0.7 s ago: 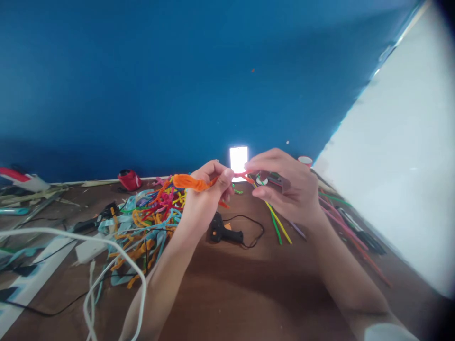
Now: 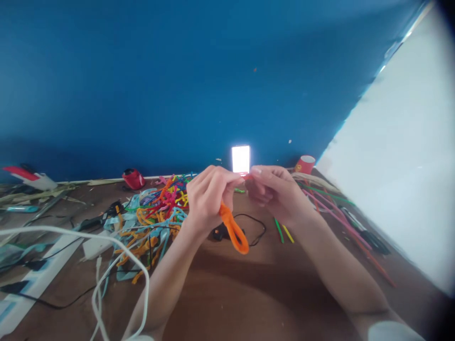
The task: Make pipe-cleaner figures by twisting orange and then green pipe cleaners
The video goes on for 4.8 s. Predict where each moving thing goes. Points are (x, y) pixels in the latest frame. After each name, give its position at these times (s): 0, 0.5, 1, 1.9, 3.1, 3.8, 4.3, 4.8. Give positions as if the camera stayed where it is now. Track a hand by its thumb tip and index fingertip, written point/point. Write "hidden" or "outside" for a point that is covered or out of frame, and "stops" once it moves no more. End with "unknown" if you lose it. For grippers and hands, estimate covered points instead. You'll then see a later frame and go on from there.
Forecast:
orange looped pipe-cleaner figure: (230, 219) (212, 184) (217, 189) (213, 184) (215, 185) (231, 201) (227, 217) (216, 175)
left hand: (238, 181)/(241, 186) (242, 169)/(235, 183) (245, 176)/(239, 184) (242, 174)/(240, 186) (246, 175)/(243, 185) (245, 180)/(241, 187) (245, 184)/(246, 184) (211, 154)/(241, 175)
right hand: (251, 168)/(263, 195) (247, 184)/(248, 159) (253, 176)/(256, 182) (249, 184)/(243, 176) (255, 171)/(248, 166) (251, 175)/(249, 181) (249, 178)/(255, 189) (253, 167)/(257, 174)

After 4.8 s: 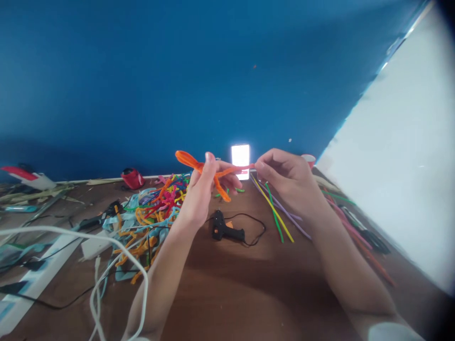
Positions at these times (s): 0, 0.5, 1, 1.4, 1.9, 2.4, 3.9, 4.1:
orange looped pipe-cleaner figure: (215, 174) (216, 168) (214, 172) (231, 185) (245, 180) (249, 175) (251, 178) (242, 178)
left hand: (211, 152)/(241, 174) (220, 154)/(239, 173) (234, 162)/(233, 181) (254, 188)/(241, 203) (260, 200)/(259, 200) (253, 188)/(257, 182) (255, 179)/(257, 184) (246, 174)/(242, 188)
right hand: (254, 166)/(257, 173) (251, 173)/(252, 181) (257, 162)/(262, 182) (250, 173)/(251, 176) (239, 180)/(244, 187) (244, 168)/(245, 165) (256, 169)/(256, 159) (249, 172)/(243, 168)

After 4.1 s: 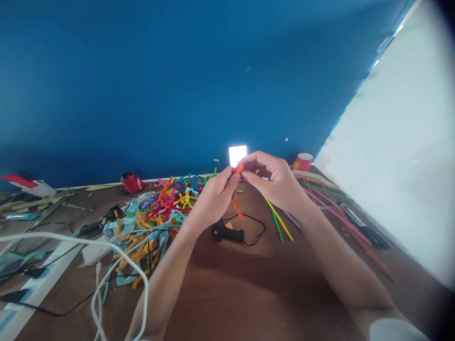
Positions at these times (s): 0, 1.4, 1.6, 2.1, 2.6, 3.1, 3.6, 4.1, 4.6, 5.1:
orange looped pipe-cleaner figure: (237, 180) (231, 190) (230, 189) (234, 179) (234, 177) (210, 167) (207, 175) (197, 170) (172, 160) (192, 165)
long orange pipe cleaner: hidden (320, 201) (310, 153) (305, 227) (321, 205) (298, 210) (276, 224) (269, 224) stops
black hot glue gun: (227, 233) (227, 233) (227, 233) (227, 233) (227, 233) (227, 233) (227, 233) (218, 231) (223, 210) (253, 168)
left hand: (241, 175)/(237, 189) (234, 170)/(230, 167) (231, 169)/(230, 166) (239, 181)/(238, 170) (238, 178)/(237, 173) (214, 165)/(210, 157) (207, 156)/(204, 153) (189, 154)/(190, 159) (176, 147)/(175, 146) (194, 159)/(198, 159)
right hand: (244, 173)/(237, 169) (303, 153)/(301, 158) (302, 136)/(295, 127) (280, 155)/(275, 145) (258, 164)/(246, 161) (230, 192)/(226, 193) (230, 216)/(232, 217) (233, 237)/(218, 218) (241, 220)/(231, 203) (253, 184)/(253, 181)

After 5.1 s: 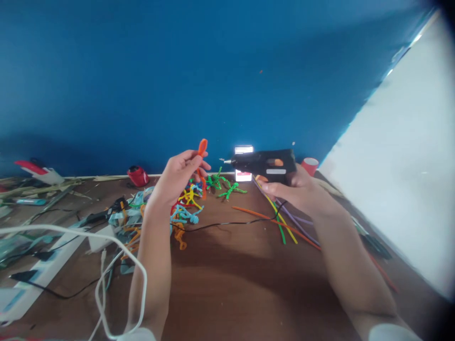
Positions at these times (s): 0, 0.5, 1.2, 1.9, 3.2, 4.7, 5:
orange looped pipe-cleaner figure: (202, 161) (218, 170) (225, 173) (227, 176) (226, 175) (192, 154) (194, 155)
black hot glue gun: (269, 166) (269, 159) (262, 169) (262, 170) (262, 169) (217, 212) (215, 225)
left hand: (205, 155)/(208, 156) (225, 167)/(223, 167) (234, 173)/(229, 174) (237, 175)/(226, 177) (234, 173)/(226, 179) (200, 147)/(201, 151) (200, 148)/(201, 150)
right hand: (261, 184)/(262, 180) (258, 176)/(257, 176) (252, 175)/(254, 172) (256, 177)/(259, 166) (258, 176)/(259, 169) (236, 218)/(227, 214) (233, 230)/(227, 223)

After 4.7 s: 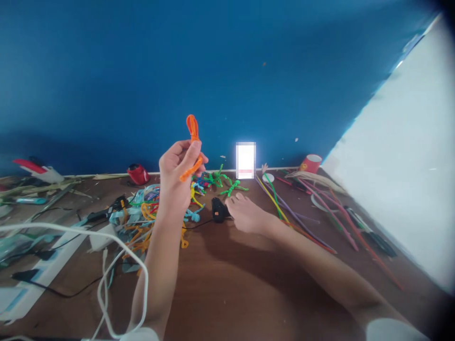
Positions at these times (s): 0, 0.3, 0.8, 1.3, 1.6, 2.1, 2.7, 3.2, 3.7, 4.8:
orange looped pipe-cleaner figure: (194, 152) (196, 152) (220, 162) (226, 164) (224, 164) (232, 164) (235, 165) (237, 168) (239, 177) (250, 190)
long orange pipe cleaner: (299, 230) (299, 230) (273, 213) (279, 213) (279, 148) (298, 189) (301, 177) (299, 177) (276, 178) (260, 176)
black hot glue gun: (220, 211) (219, 223) (229, 227) stops
left hand: (202, 144)/(203, 148) (203, 144)/(203, 147) (225, 157)/(220, 159) (232, 163)/(232, 165) (227, 164)/(231, 164) (235, 167)/(236, 174) (233, 159)/(235, 178) (237, 159)/(235, 179) (246, 166)/(248, 187) (254, 181)/(249, 202)
right hand: (238, 216)/(229, 212) (235, 229)/(228, 222) (245, 206)/(247, 201) (248, 181)/(247, 181) (279, 153)/(273, 147) (249, 173)/(247, 175) (246, 177)/(245, 175) (249, 177)/(249, 181) (252, 177)/(250, 183) (257, 174)/(257, 180)

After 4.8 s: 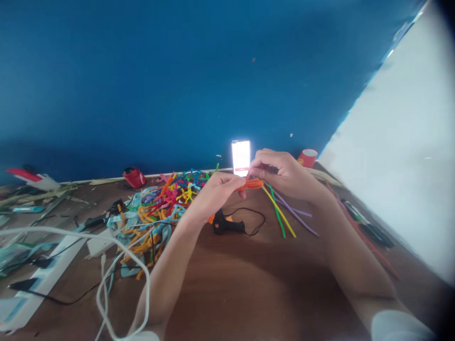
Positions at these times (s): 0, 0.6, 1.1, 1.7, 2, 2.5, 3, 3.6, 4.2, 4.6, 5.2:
orange looped pipe-cleaner figure: (243, 188) (238, 170) (230, 167) (230, 168) (237, 175) (245, 188) (242, 175) (257, 177) (247, 170) (240, 165) (245, 168)
long orange pipe cleaner: (250, 173) (301, 176) (303, 197) (310, 195) (327, 200) (256, 171) (287, 165) (261, 167) (320, 170) (318, 181) (280, 165)
left hand: (247, 178)/(243, 200) (235, 164)/(233, 184) (228, 156)/(226, 178) (231, 158)/(228, 180) (239, 165)/(228, 188) (251, 176)/(236, 198) (250, 178)/(242, 168) (247, 185)/(248, 183) (244, 176)/(243, 180) (240, 167)/(241, 169) (249, 166)/(250, 173)
right hand: (249, 172)/(251, 178) (247, 177)/(237, 180) (246, 181)/(238, 183) (248, 175)/(249, 183) (254, 171)/(253, 178) (256, 167)/(259, 175) (263, 160)/(261, 166) (264, 164)/(264, 173) (258, 177)/(251, 181) (257, 175)/(253, 180) (259, 166)/(261, 175)

